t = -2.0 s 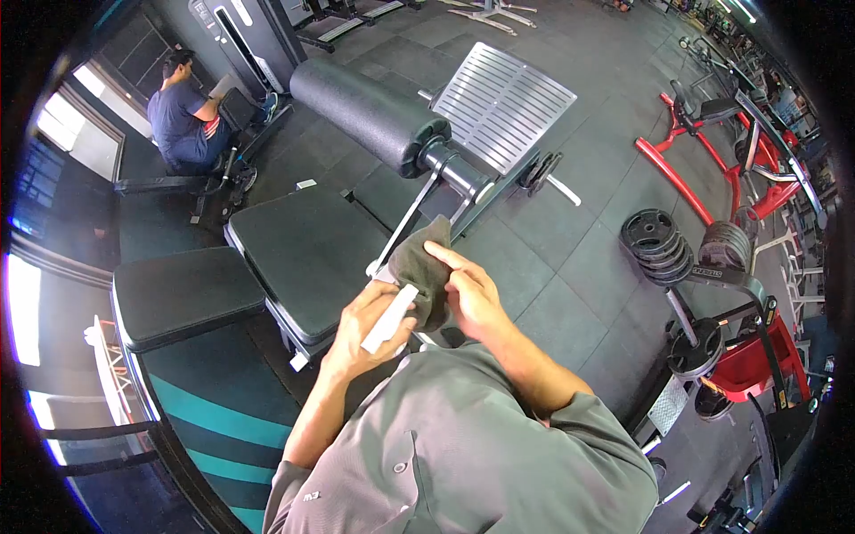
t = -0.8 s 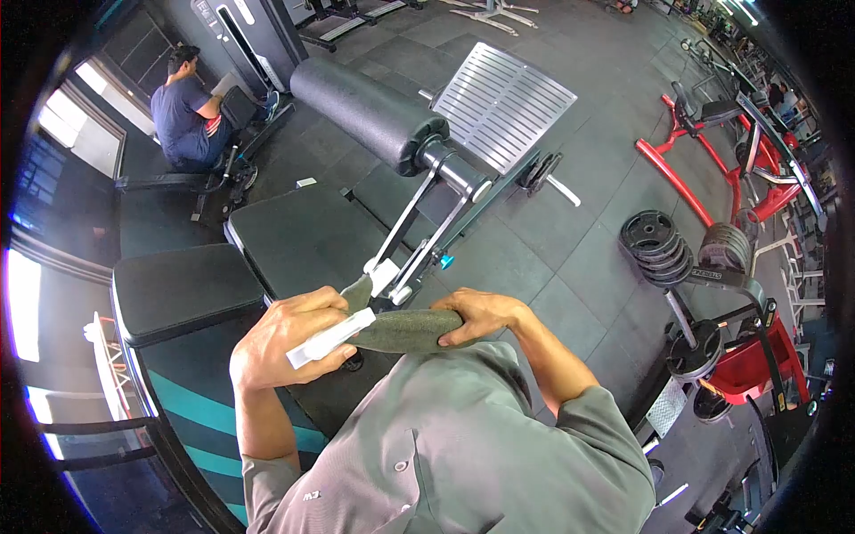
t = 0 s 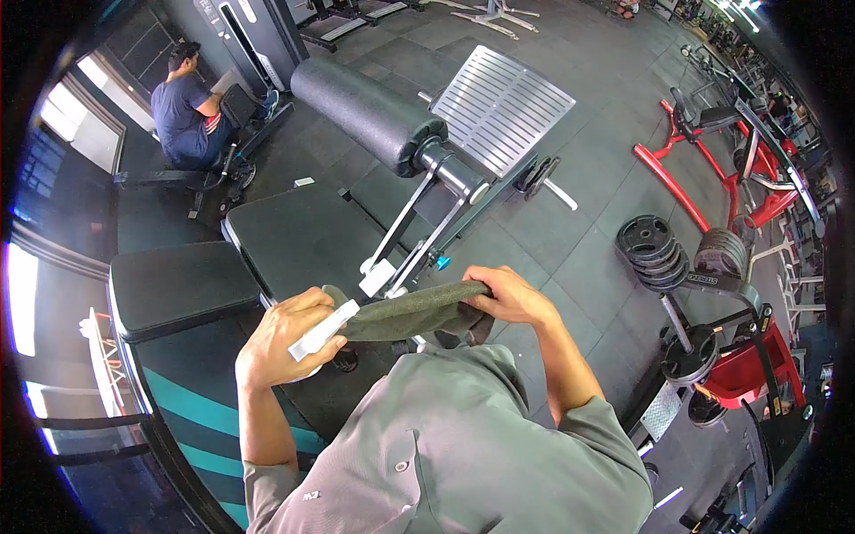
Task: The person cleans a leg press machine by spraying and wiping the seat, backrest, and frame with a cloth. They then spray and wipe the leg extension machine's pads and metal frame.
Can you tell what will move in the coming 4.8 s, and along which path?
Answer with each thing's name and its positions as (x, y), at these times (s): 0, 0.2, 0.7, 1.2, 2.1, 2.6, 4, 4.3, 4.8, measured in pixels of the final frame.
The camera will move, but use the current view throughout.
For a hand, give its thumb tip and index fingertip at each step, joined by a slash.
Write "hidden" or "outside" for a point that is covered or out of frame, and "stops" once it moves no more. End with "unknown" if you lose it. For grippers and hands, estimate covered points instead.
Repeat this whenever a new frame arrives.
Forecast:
olive-grey cleaning cloth: (414, 312) (406, 308) (402, 260) (535, 169) (439, 176) (435, 156) (440, 219) (421, 167) (397, 226)
clear spray bottle with white trigger: (322, 335) (303, 319) (425, 329) (338, 354) (363, 363) stops
left hand: (345, 342)/(337, 322) (330, 315)/(323, 299) (441, 344)/(445, 304) (333, 334)/(337, 327) (364, 344)/(366, 340) (371, 348)/(364, 338) (367, 351)/(360, 341) stops
right hand: (464, 301)/(466, 290) (468, 296)/(472, 292) (422, 274)/(414, 268) (514, 182)/(528, 159) (453, 199)/(457, 158) (448, 178)/(466, 151) (437, 233)/(437, 223) (433, 199)/(427, 154) (401, 264)/(387, 228)

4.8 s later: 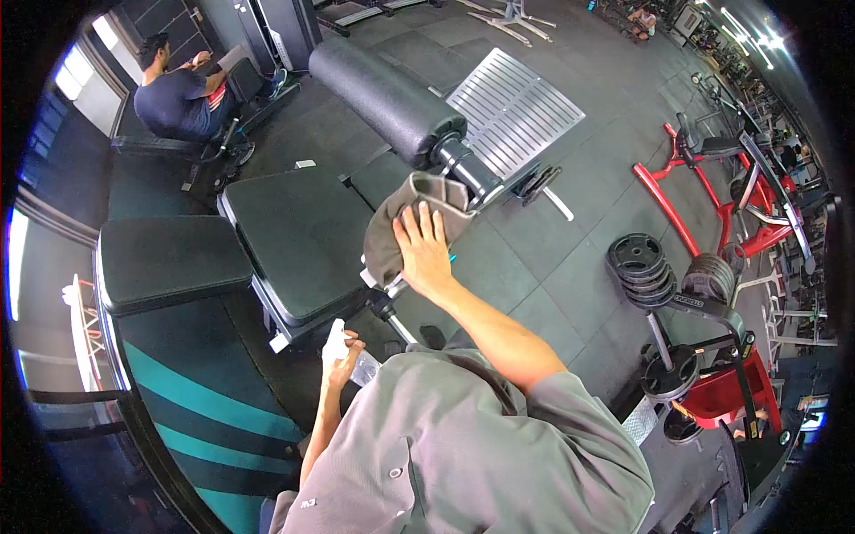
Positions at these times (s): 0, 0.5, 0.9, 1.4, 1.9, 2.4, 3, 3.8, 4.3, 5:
olive-grey cleaning cloth: (407, 218) (458, 130) (435, 185) (440, 218) (407, 195) (465, 232) (356, 326) (453, 301) (490, 293) (436, 284)
clear spray bottle with white trigger: (350, 356) (348, 359) (352, 358) (351, 360) (352, 361) (315, 404) (311, 392) (357, 349) (409, 311) (356, 357)
left hand: (360, 344)/(353, 333) (358, 345)/(351, 336) (362, 342)/(357, 335) (361, 344)/(355, 337) (364, 345)/(358, 339) (319, 389)/(314, 383) (321, 380)/(318, 373) (373, 348)/(369, 344) (424, 300)/(408, 292) (371, 355)/(358, 352)
right hand: (406, 257)/(397, 219) (449, 155)/(480, 109) (433, 230)/(437, 180) (451, 211)/(455, 196) (408, 228)/(404, 201) (476, 239)/(485, 216) (360, 353)/(365, 329) (470, 291)/(441, 297) (500, 287)/(481, 289) (417, 293)/(407, 300)

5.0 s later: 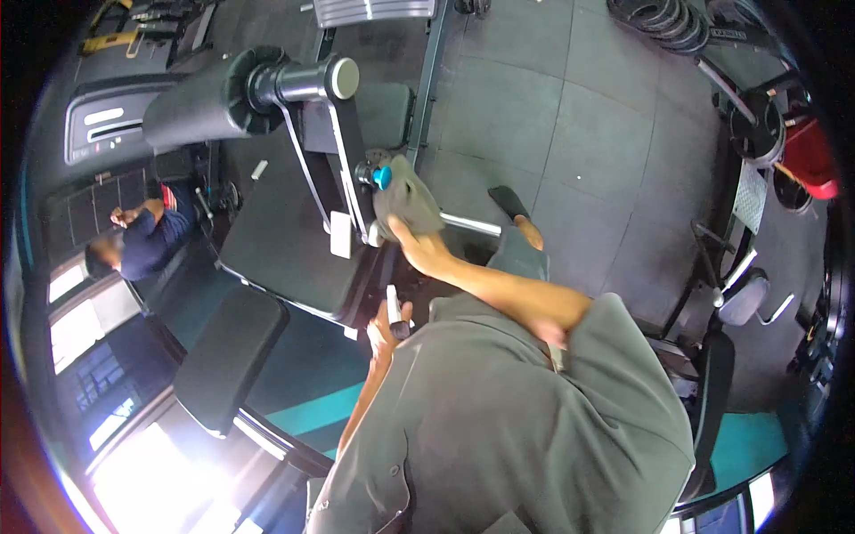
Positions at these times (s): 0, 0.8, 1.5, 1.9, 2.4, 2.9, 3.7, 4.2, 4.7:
olive-grey cleaning cloth: (407, 198) (398, 164) (357, 195) (318, 236) (316, 256) (283, 354) (363, 308) (461, 175) (449, 187)
clear spray bottle with white trigger: (397, 315) (383, 334) (402, 356) (412, 363) (384, 365) (381, 366) (409, 364) (456, 345) (462, 319)
left hand: (408, 304)/(397, 308) (395, 326)/(382, 320) (394, 338)/(390, 340) (398, 347)/(400, 349) (365, 353)/(370, 353) (359, 359)/(369, 356) (390, 355)/(398, 356) (443, 330)/(447, 337) (456, 299)/(446, 297)
right hand: (392, 226)/(393, 236) (390, 167)/(399, 184) (353, 213)/(352, 181) (342, 253)/(319, 241) (328, 274)/(322, 252) (302, 353)/(289, 358) (389, 314)/(379, 321) (446, 163)/(449, 163) (444, 128)/(435, 138)

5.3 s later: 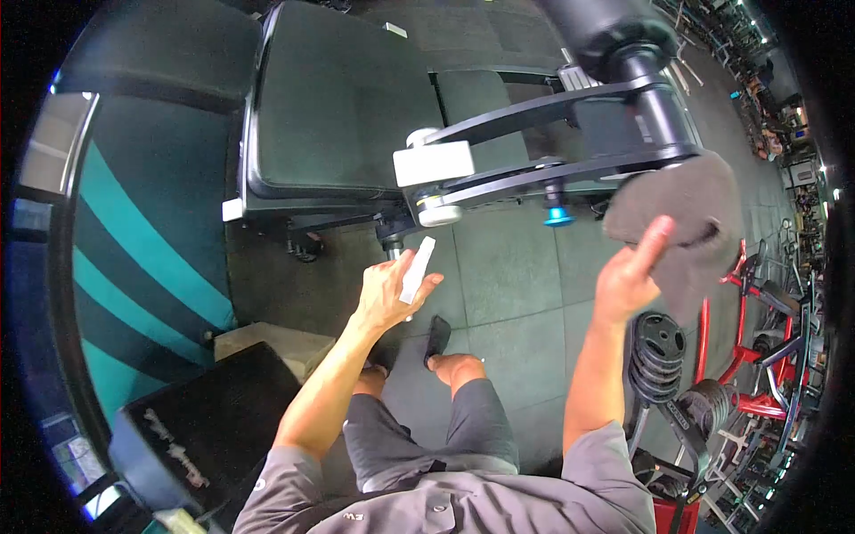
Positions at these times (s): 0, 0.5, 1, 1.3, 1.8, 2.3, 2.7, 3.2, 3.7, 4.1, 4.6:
olive-grey cleaning cloth: (684, 224) (513, 255) (467, 231) (431, 238) (407, 229) (406, 228) (387, 233) (382, 244) (401, 254) (322, 222) (347, 215)
clear spray bottle with white trigger: (415, 275) (417, 246) (386, 252) (352, 271) (349, 273) (332, 259) (328, 265) (322, 261) (318, 262) (297, 269) (308, 267)
left hand: (440, 279)/(417, 266) (428, 253)/(412, 241) (400, 253)/(391, 242) (365, 262)/(356, 254) (364, 269)/(360, 260) (346, 252)/(338, 243) (341, 258)/(333, 247) (332, 251)/(322, 240) (329, 250)/(320, 243) (301, 256)/(296, 252) (302, 254)/(298, 246)
right hand: (634, 229)/(670, 225) (501, 238)/(529, 232) (437, 218)/(453, 212) (426, 240)/(421, 231) (408, 234)/(401, 226) (393, 243)/(387, 233) (381, 247)/(369, 241) (382, 257)/(375, 250) (408, 260)/(410, 238) (306, 242)/(302, 219) (332, 218)/(344, 202)

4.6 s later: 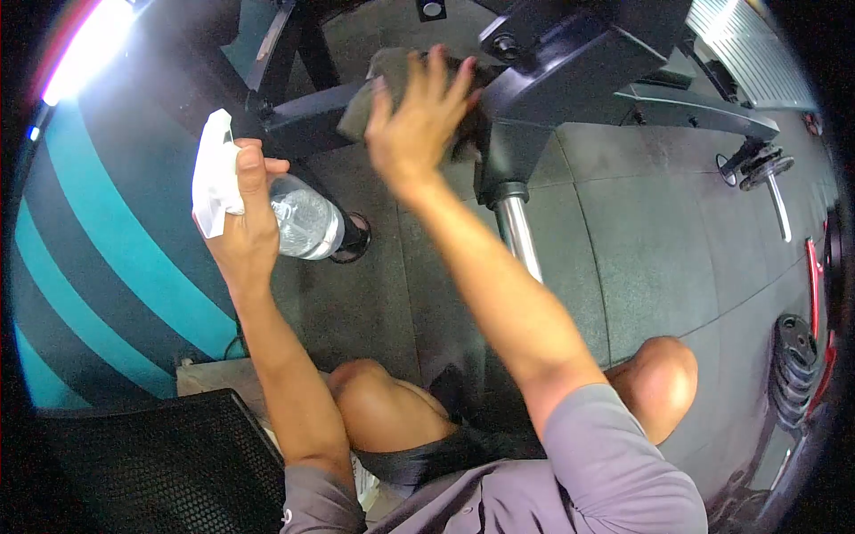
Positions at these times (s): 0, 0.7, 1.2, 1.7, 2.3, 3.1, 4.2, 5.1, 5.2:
olive-grey cleaning cloth: (398, 96) (329, 115) (336, 89) (220, 64) (293, 89) (145, 106) (423, 161) (493, 124) (501, 132)
clear spray bottle with white trigger: (274, 203) (231, 234) (238, 207) (235, 225) (235, 238) (216, 240) (227, 237) (258, 219) (253, 223)
left hand: (245, 145)/(251, 142) (207, 168)/(193, 172) (222, 161)/(225, 164) (205, 183)/(190, 185) (201, 191)/(206, 208) (182, 210)/(192, 227) (193, 197)/(194, 210) (265, 172)/(241, 167) (258, 176)/(234, 172)
right hand: (362, 107)/(390, 60) (259, 100)/(270, 68) (371, 34)/(337, 37) (211, 149)/(177, 101) (268, 138)/(261, 107) (183, 102)/(168, 75) (466, 153)/(449, 134) (511, 180)/(472, 125) (532, 176)/(490, 113)

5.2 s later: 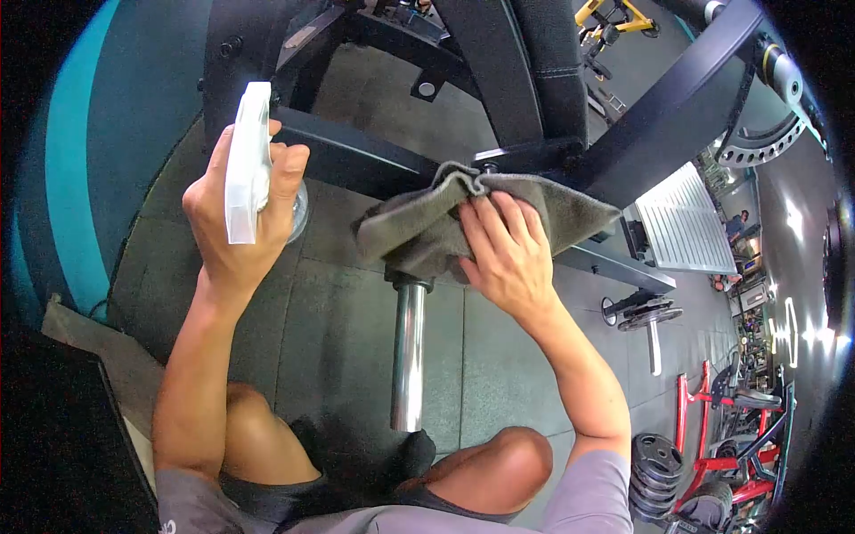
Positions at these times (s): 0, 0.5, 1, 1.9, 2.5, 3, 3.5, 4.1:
olive-grey cleaning cloth: (461, 220) (513, 212) (668, 77) (505, 204) (566, 241) (619, 258) (516, 279) (567, 264)
clear spray bottle with white trigger: (262, 182) (270, 175) (296, 177) (289, 192) (281, 210) (285, 213) (289, 213) (276, 210)
left hand: (302, 146)/(274, 126) (300, 147)/(278, 126) (316, 150)/(305, 125) (287, 140)/(279, 116) (284, 146)/(270, 130) (294, 145)/(272, 126) (297, 141)/(287, 133) (280, 139)/(272, 133)
right hand: (465, 262)/(464, 203) (520, 240)/(542, 191) (631, 81)/(705, 60) (466, 228)/(501, 184) (549, 244)/(581, 228) (621, 253)/(625, 247) (515, 284)/(536, 268) (530, 264)/(546, 253)

